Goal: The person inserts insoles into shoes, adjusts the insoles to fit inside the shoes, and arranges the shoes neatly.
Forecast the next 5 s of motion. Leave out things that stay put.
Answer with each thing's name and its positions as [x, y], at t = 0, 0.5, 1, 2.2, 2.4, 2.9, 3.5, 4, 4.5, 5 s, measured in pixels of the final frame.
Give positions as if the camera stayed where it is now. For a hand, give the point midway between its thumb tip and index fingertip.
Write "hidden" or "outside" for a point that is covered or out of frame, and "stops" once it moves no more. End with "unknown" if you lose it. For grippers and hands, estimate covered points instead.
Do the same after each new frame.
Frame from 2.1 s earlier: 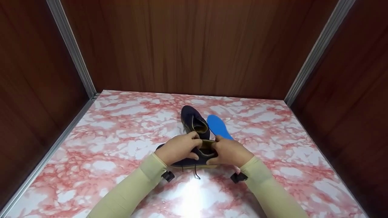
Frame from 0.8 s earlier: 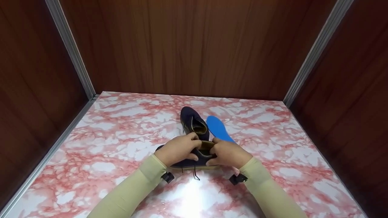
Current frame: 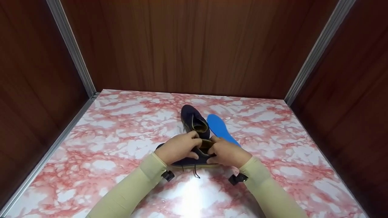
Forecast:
navy shoe with yellow lining: [189, 158] [189, 158] [189, 158] [188, 159] [189, 158] [188, 156] [185, 148] [183, 145] [179, 142] [177, 137]
left hand: [202, 151] [202, 151] [202, 151] [202, 151] [202, 150] [204, 147] [205, 141] [204, 143] [195, 145] [191, 139]
right hand: [211, 160] [215, 160] [215, 159] [216, 159] [212, 152] [211, 152] [206, 150] [200, 154] [200, 149] [204, 145]

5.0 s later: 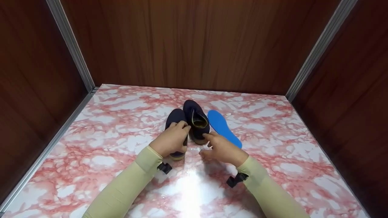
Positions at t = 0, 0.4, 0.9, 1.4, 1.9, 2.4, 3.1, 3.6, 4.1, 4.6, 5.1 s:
navy shoe with yellow lining: [177, 133] [175, 129] [173, 125] [172, 122] stops
navy shoe with yellow lining: [196, 121] [196, 121] [196, 121] [196, 121] [196, 121] [196, 121] [196, 121] [199, 126] [202, 130] stops
left hand: [192, 135] [190, 132] [187, 127] [184, 124] [183, 125] [183, 124] [182, 125] [185, 122] [188, 124] [189, 127] [188, 127]
right hand: [204, 141] [206, 140] [209, 140] [211, 139] [211, 138] [211, 136] [205, 134] [208, 135] [214, 137] [214, 130] [217, 133]

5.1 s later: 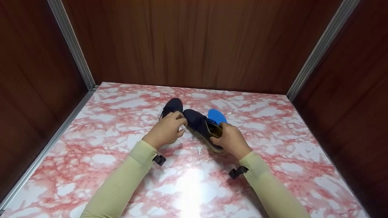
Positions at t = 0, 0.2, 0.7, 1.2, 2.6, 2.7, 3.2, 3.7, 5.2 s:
navy shoe with yellow lining: [203, 130] [204, 131] [204, 133] [206, 136] [206, 150] [205, 150] [202, 153] [198, 151] [196, 149]
left hand: [189, 126] [189, 126] [189, 126] [190, 128] [200, 142] [200, 143] [203, 148] [201, 149] [197, 145]
right hand: [217, 132] [218, 134] [221, 136] [225, 140] [231, 147] [230, 148] [226, 147] [220, 146] [216, 132]

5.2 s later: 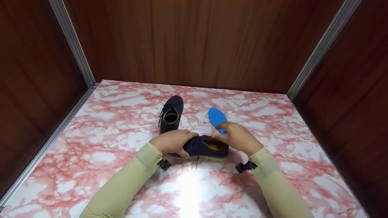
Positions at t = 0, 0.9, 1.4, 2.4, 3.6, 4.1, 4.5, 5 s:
blue and black insole: [223, 127] [224, 127] [224, 127] [226, 123] [231, 125] [231, 126] [231, 127] [232, 130]
right hand: [216, 131] [230, 137] [232, 136] [232, 128] [234, 134] [238, 133] stops

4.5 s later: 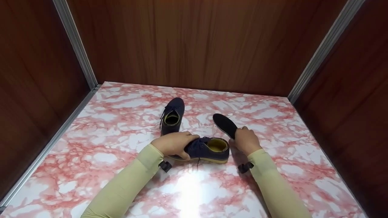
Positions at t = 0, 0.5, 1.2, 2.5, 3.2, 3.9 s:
blue and black insole: [232, 130] [233, 132] [235, 135] [235, 140] stops
left hand: [198, 146] [198, 146] [198, 146] [198, 146] [209, 144] [217, 153]

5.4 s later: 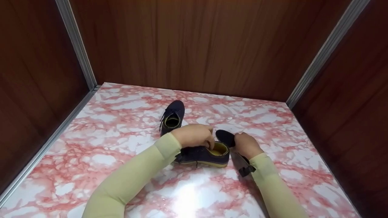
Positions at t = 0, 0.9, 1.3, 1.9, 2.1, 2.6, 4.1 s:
blue and black insole: [235, 147] [235, 146] [234, 146] [235, 146] [235, 146] [235, 143] [245, 137]
left hand: [215, 146] [208, 142] [210, 146] [201, 150] stops

